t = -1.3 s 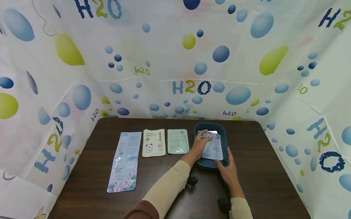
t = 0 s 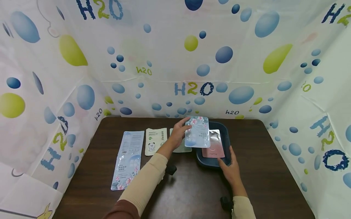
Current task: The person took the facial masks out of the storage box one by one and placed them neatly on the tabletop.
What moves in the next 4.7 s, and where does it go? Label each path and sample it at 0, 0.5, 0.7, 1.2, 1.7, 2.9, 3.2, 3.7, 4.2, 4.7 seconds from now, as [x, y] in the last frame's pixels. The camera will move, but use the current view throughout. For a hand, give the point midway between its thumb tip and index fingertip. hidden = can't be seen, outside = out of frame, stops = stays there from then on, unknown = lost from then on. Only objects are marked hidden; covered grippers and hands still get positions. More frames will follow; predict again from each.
small blue floral mask packet: [197, 132] [173, 139] [165, 145] [157, 161] [155, 166] stops
left hand: [186, 121] [162, 129] [155, 136] [149, 160] [147, 164] [155, 148] [168, 137] [197, 127] [205, 128] [205, 128]

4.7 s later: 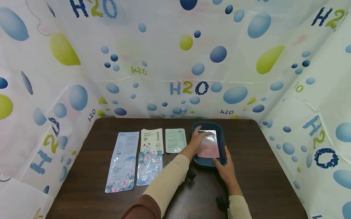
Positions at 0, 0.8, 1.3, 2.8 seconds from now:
pink and silver mask packet: [208, 144] [211, 144] [203, 135] [181, 166]
left hand: [201, 129] [205, 132] [193, 123] [173, 162]

